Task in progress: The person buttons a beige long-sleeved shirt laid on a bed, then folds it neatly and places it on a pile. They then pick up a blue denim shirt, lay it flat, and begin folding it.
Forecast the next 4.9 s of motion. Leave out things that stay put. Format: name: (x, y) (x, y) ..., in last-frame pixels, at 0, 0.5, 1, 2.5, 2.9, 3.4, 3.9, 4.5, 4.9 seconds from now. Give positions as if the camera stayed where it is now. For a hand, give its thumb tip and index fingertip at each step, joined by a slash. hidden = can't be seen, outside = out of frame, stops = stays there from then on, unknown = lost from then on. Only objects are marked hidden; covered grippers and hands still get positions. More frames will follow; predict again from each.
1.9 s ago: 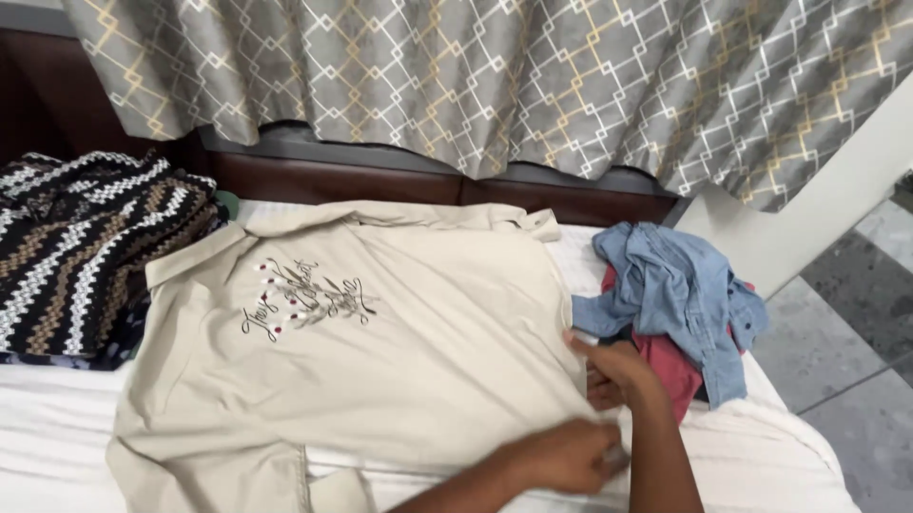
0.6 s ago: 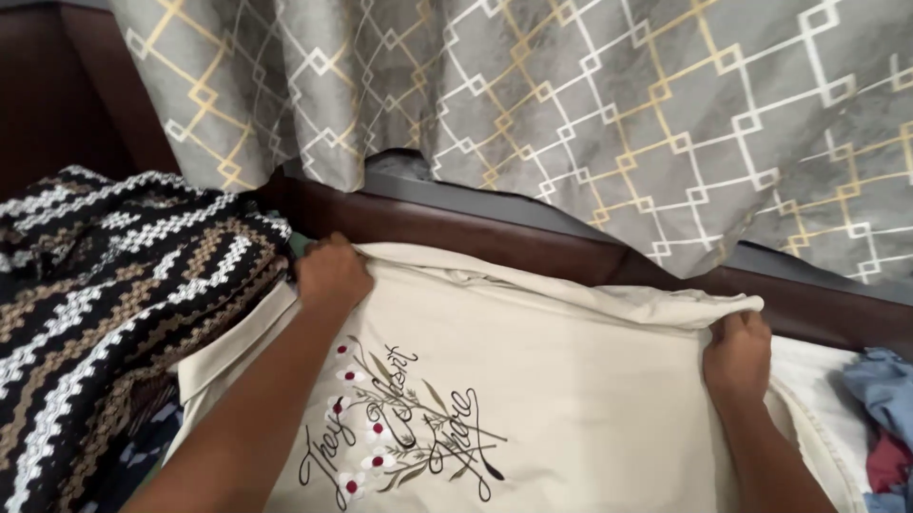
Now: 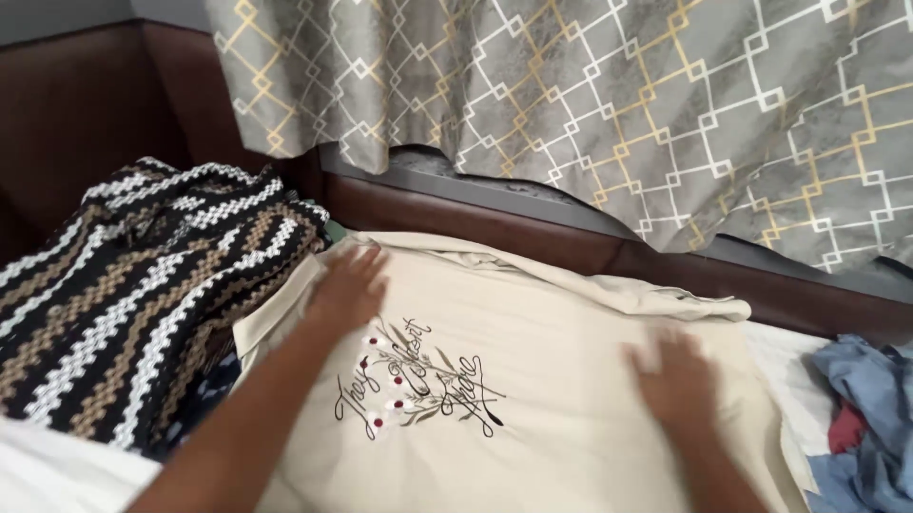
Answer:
beige long-sleeved shirt: (506, 427) (506, 427) (506, 427) (526, 455) (532, 457) (535, 451) (530, 448) stops
left hand: (385, 285)/(388, 259) (536, 409)/(549, 369) (467, 405)/(467, 352) outside (302, 464)/(294, 455) (307, 466)/(290, 469) (312, 482)/(290, 496) (306, 484)/(290, 487) (299, 461)/(289, 496)
right hand: (627, 352)/(658, 326) (546, 442)/(579, 382) (640, 483)/(672, 437) outside outside outside outside outside outside/(806, 506)

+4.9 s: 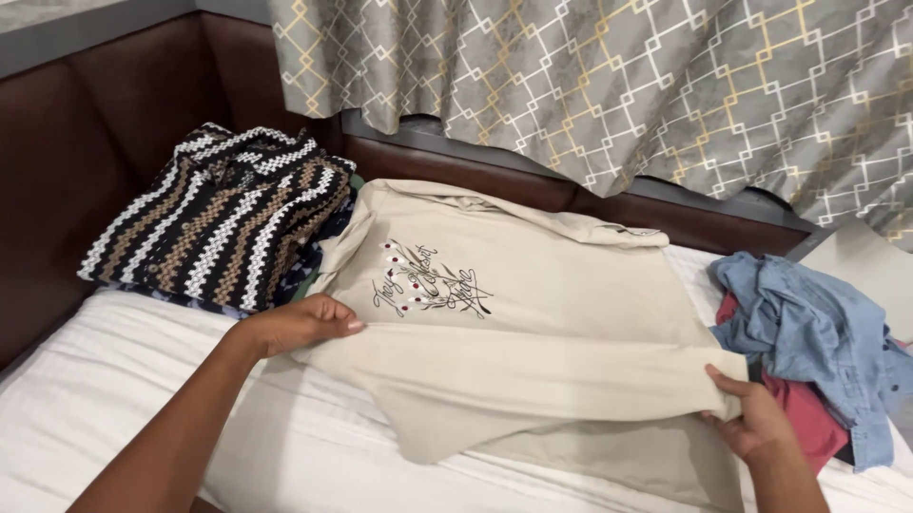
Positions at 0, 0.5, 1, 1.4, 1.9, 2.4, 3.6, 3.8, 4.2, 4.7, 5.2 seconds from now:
beige long-sleeved shirt: (516, 335) (517, 338) (514, 339) (510, 335) (514, 335) (510, 340) (508, 332) (508, 332) (508, 332) (508, 332) (491, 315)
left hand: (362, 325)/(356, 349) (360, 355)/(348, 349) (394, 344)/(391, 326) (437, 442)/(439, 427) (402, 462)/(461, 389) (423, 458)/(445, 381) (360, 337)/(354, 303) (353, 325)/(333, 285) (350, 285)/(351, 243) (350, 256)/(340, 238) (413, 212)/(420, 185)
right hand: (716, 369)/(713, 359) (688, 382)/(703, 385) (685, 396)/(715, 388) (690, 392)/(705, 390) (704, 388)/(723, 384) (717, 402)/(726, 404) (605, 391)/(677, 385) (609, 391)/(677, 384) (608, 363)/(658, 344) (603, 363)/(638, 347) (638, 258)/(638, 226)

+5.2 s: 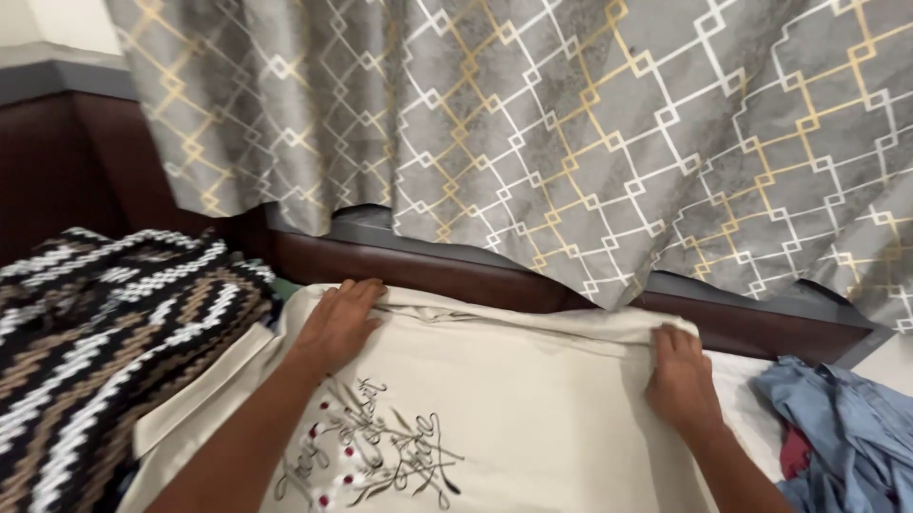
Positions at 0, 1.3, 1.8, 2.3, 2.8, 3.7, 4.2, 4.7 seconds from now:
beige long-sleeved shirt: (478, 456) (492, 478) (472, 476) (479, 470) (481, 479) (487, 473) stops
left hand: (374, 323)/(383, 289) (354, 342)/(342, 346) (327, 280)/(364, 290) (341, 313)/(356, 302) (357, 322)/(350, 295) (351, 327)/(355, 313) (339, 301)/(363, 297) (354, 321)/(349, 310)
right hand: (661, 371)/(657, 330) (676, 403)/(704, 383) (717, 353)/(654, 382) (691, 381)/(689, 365) (693, 355)/(686, 348) (700, 380)/(689, 368) (682, 347)/(674, 342) (683, 363)/(695, 352)

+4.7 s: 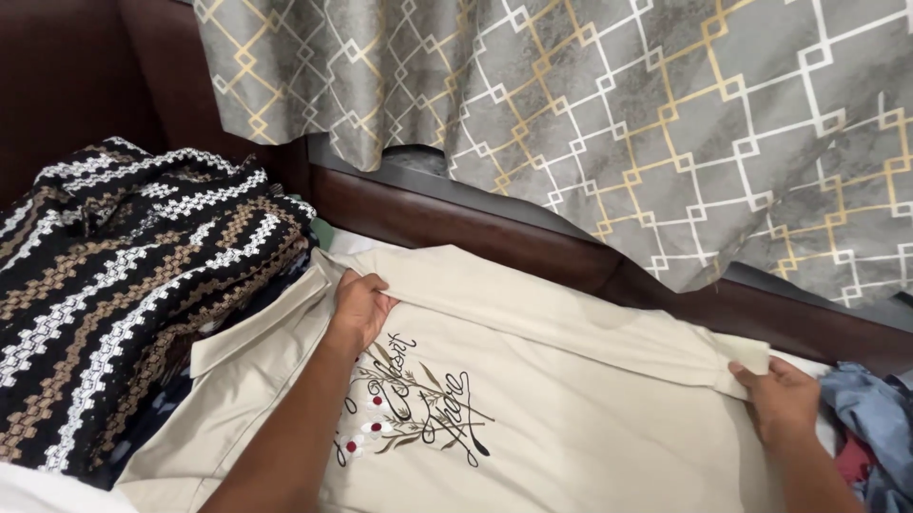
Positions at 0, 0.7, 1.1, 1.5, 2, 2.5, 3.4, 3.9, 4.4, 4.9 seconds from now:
beige long-sleeved shirt: (511, 449) (502, 453) (502, 453) (502, 453) (502, 453) (502, 453) (502, 453) (517, 468) (518, 463) (521, 449)
left hand: (383, 280)/(379, 267) (364, 271)/(343, 253) (402, 283)/(400, 251) (377, 272)/(366, 244) (376, 274)/(365, 242) (373, 273)/(363, 243) (399, 341)/(419, 331) outside outside outside
right hand: (732, 366)/(746, 356) (627, 353)/(676, 334) (624, 357)/(674, 338) (636, 362)/(687, 343) (694, 384)/(748, 375) (696, 379)/(754, 370) (668, 412)/(666, 418) outside outside outside

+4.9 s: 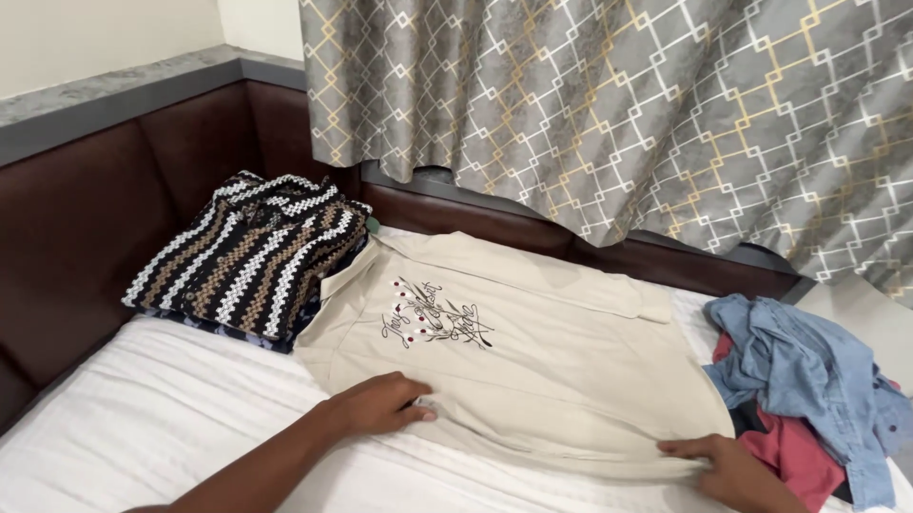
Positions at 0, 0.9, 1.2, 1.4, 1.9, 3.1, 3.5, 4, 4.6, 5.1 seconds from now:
beige long-sleeved shirt: (514, 363) (500, 334) (508, 330) (508, 329) stops
left hand: (435, 421)/(429, 401) (456, 317)/(446, 313) (472, 316)/(470, 310) (523, 368)/(529, 347) (444, 338)/(454, 311) (639, 408)/(645, 401) (646, 429)/(651, 419) (454, 353)/(460, 326) (399, 374)/(417, 349) (384, 355)/(417, 331)
right hand: (706, 484)/(659, 455) (672, 383)/(683, 388) (651, 357)/(659, 349) (552, 363)/(550, 338) (664, 392)/(691, 376) (724, 439)/(726, 431) (662, 379)/(661, 361) (621, 394)/(647, 372) (625, 440)/(618, 398) (646, 435)/(625, 406)

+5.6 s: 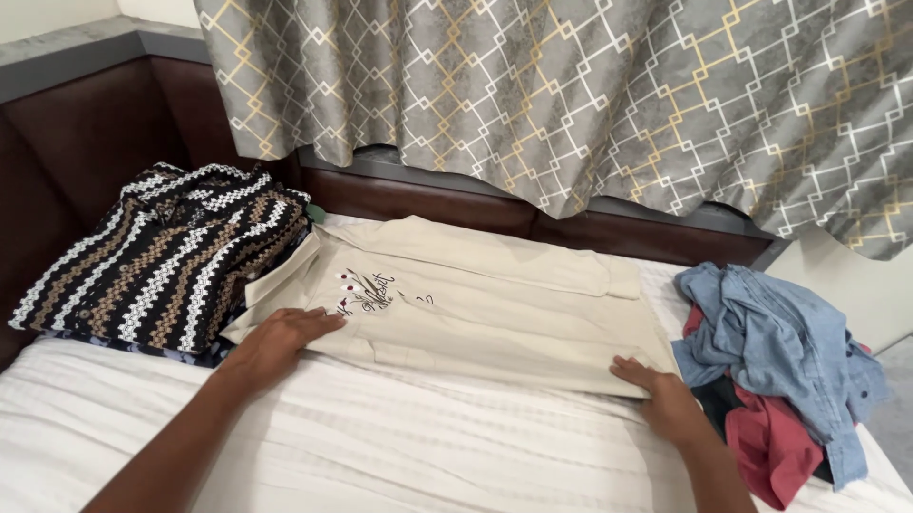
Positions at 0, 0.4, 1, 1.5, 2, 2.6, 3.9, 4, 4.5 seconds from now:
beige long-sleeved shirt: (464, 311) (460, 324) (467, 360) (463, 365) (463, 365) (460, 378) (456, 387) stops
left hand: (297, 343)/(347, 318) (292, 363)/(339, 335) (292, 423)/(335, 389) (286, 318)/(290, 286) (364, 282)/(371, 266) (414, 276)/(412, 268) (410, 329)/(407, 325) (403, 343)/(403, 337) (407, 353)/(410, 350)
right hand: (653, 406)/(615, 366) (673, 424)/(619, 384) (692, 448)/(635, 407) (586, 364)/(584, 335) (611, 317)/(610, 309) (613, 313)/(607, 289) (660, 364)/(656, 357) (657, 377)/(653, 370) (665, 391)/(657, 383)

